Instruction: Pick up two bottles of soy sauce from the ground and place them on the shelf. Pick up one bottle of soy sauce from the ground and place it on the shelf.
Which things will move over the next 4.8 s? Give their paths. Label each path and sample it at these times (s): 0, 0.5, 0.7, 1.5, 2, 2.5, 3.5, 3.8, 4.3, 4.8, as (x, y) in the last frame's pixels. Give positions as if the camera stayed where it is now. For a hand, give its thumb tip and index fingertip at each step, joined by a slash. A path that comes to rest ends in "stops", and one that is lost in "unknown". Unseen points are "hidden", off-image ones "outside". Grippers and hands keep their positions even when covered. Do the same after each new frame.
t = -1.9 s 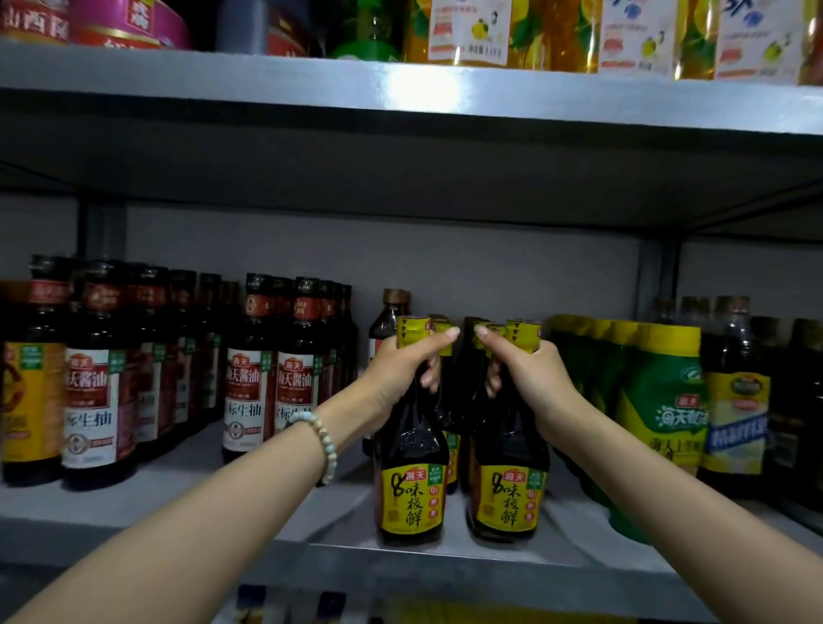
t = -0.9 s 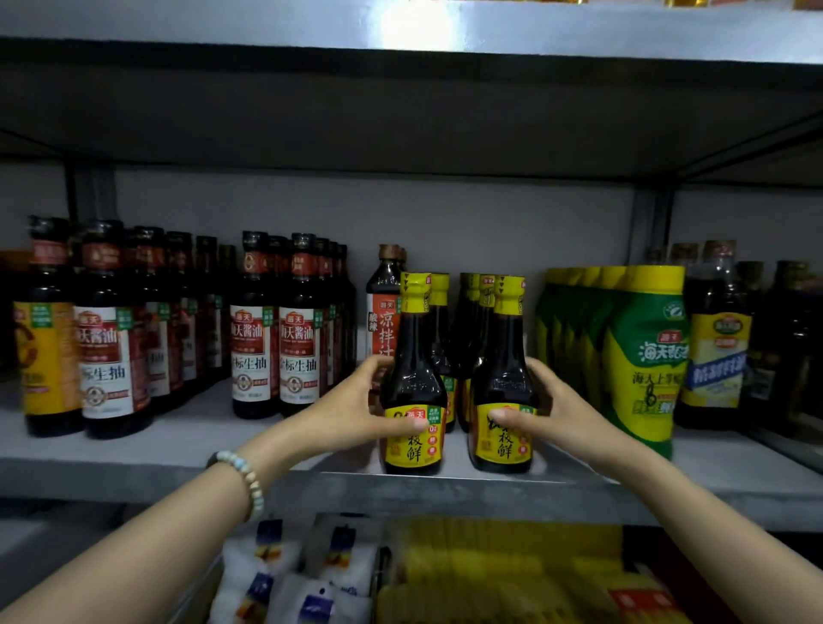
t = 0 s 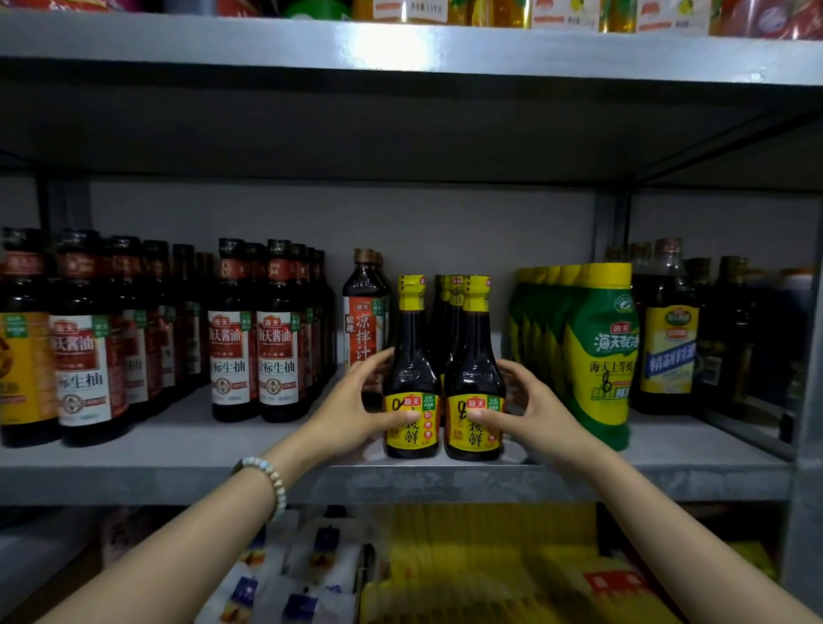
small soy sauce bottle with yellow cap and label: (411, 378) (412, 379) (412, 378) (409, 377) (408, 377) (395, 378) stops
small soy sauce bottle with yellow cap and label: (475, 380) (472, 379) (472, 378) (469, 375) (468, 376) (456, 379) stops
left hand: (415, 413)/(396, 346) (416, 413)/(400, 346) (415, 411)/(398, 345) (418, 415)/(402, 347) (413, 416)/(373, 350) (308, 544)/(307, 441) outside outside outside outside
right hand: (470, 412)/(484, 361) (470, 412)/(480, 359) (469, 413)/(478, 362) (461, 411)/(475, 363) (467, 410)/(491, 359) (431, 524)/(485, 440) outside outside outside outside

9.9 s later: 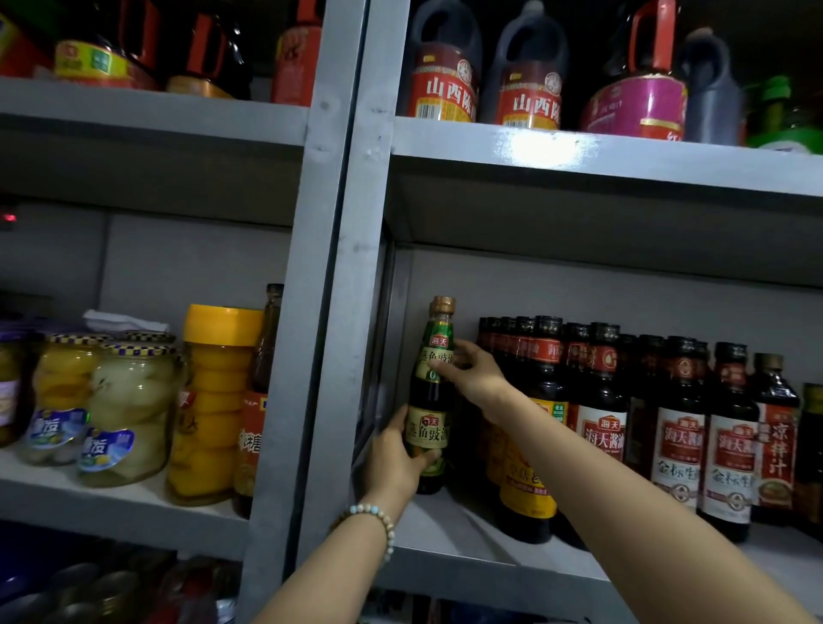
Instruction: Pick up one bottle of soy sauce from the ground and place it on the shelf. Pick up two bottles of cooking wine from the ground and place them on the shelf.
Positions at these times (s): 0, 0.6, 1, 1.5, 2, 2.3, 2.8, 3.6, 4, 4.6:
left hand: (437, 453)/(415, 404) (430, 455)/(411, 404) (431, 458)/(414, 408) (538, 544)/(482, 467) outside outside unknown
right hand: (432, 362)/(446, 340) (434, 363)/(449, 347) (479, 377)/(489, 356) (648, 522)/(645, 455) outside outside unknown

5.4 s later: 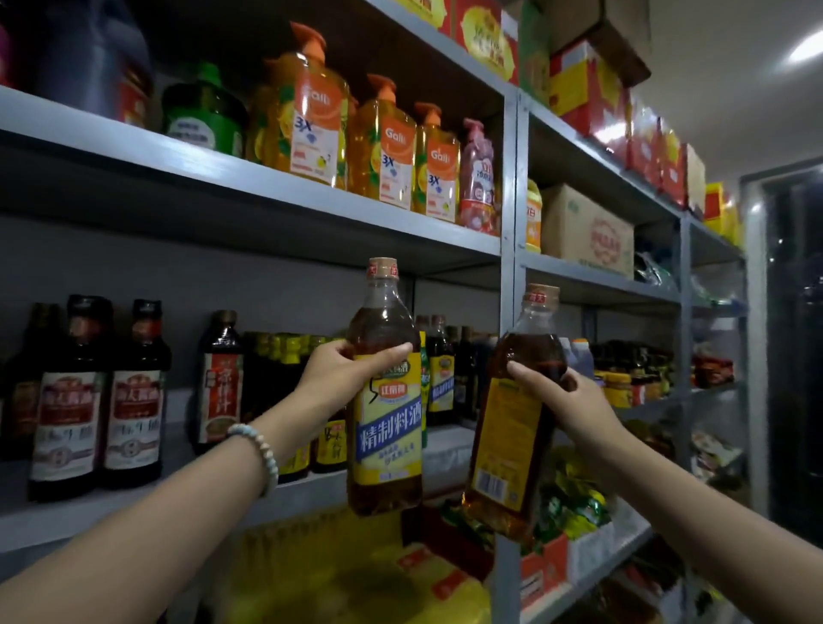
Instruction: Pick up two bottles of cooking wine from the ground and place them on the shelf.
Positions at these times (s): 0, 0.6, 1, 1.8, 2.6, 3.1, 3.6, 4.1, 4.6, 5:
cooking wine bottle with yellow and blue label: (385, 396) (397, 378) (390, 388) (395, 390) (388, 389) stops
cooking wine bottle with yellow and blue label: (518, 418) (483, 377) (477, 375) (459, 383) (465, 382) (467, 383) (463, 380) (453, 378) (452, 378) (462, 374)
left hand: (407, 351)/(393, 356) (420, 348)/(399, 348) (421, 360)/(380, 359) (425, 355)/(385, 323) (480, 368)/(448, 345) (475, 389)/(449, 369) (471, 388)/(450, 361) (461, 397)/(439, 367) (459, 398)/(436, 368) (474, 379)/(454, 353)
right hand: (513, 370)/(511, 368) (473, 347)/(475, 349) (466, 346)/(463, 350) (456, 351)/(441, 358) (455, 317)/(449, 309) (460, 317)/(463, 299) (487, 347)/(489, 310) stops

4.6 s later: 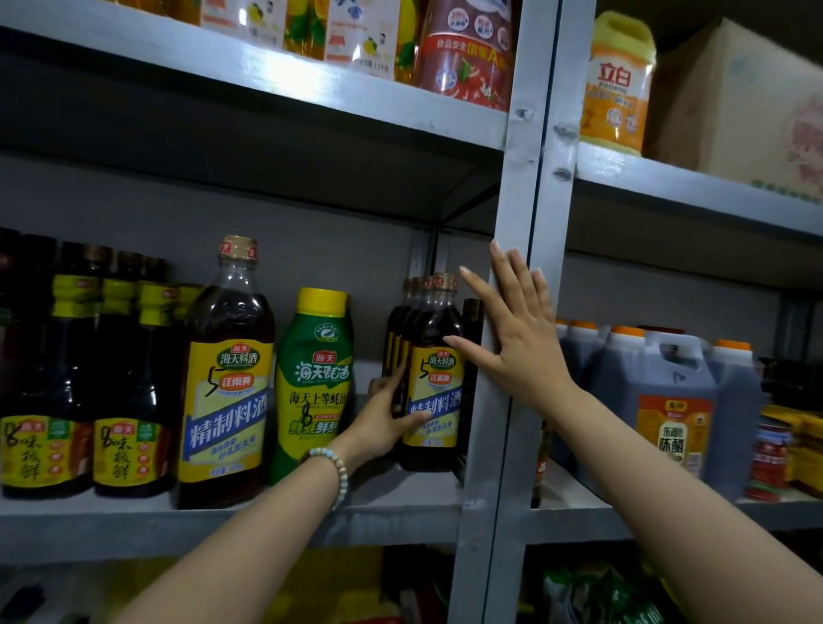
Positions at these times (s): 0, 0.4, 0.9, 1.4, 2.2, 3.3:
cooking wine bottle with yellow and blue label: (225, 382) (225, 382) (225, 382) (232, 383) (405, 389) (430, 392)
left hand: (432, 414)/(411, 358) (399, 388)/(384, 334) (205, 354)/(198, 290) (217, 383)/(210, 312) (411, 385)/(392, 333) (438, 446)/(402, 358)
right hand: (448, 329)/(466, 262) (444, 327)/(462, 258) (246, 274)/(284, 253) (197, 252)/(218, 252) (397, 272)/(400, 268) (459, 327)/(478, 267)

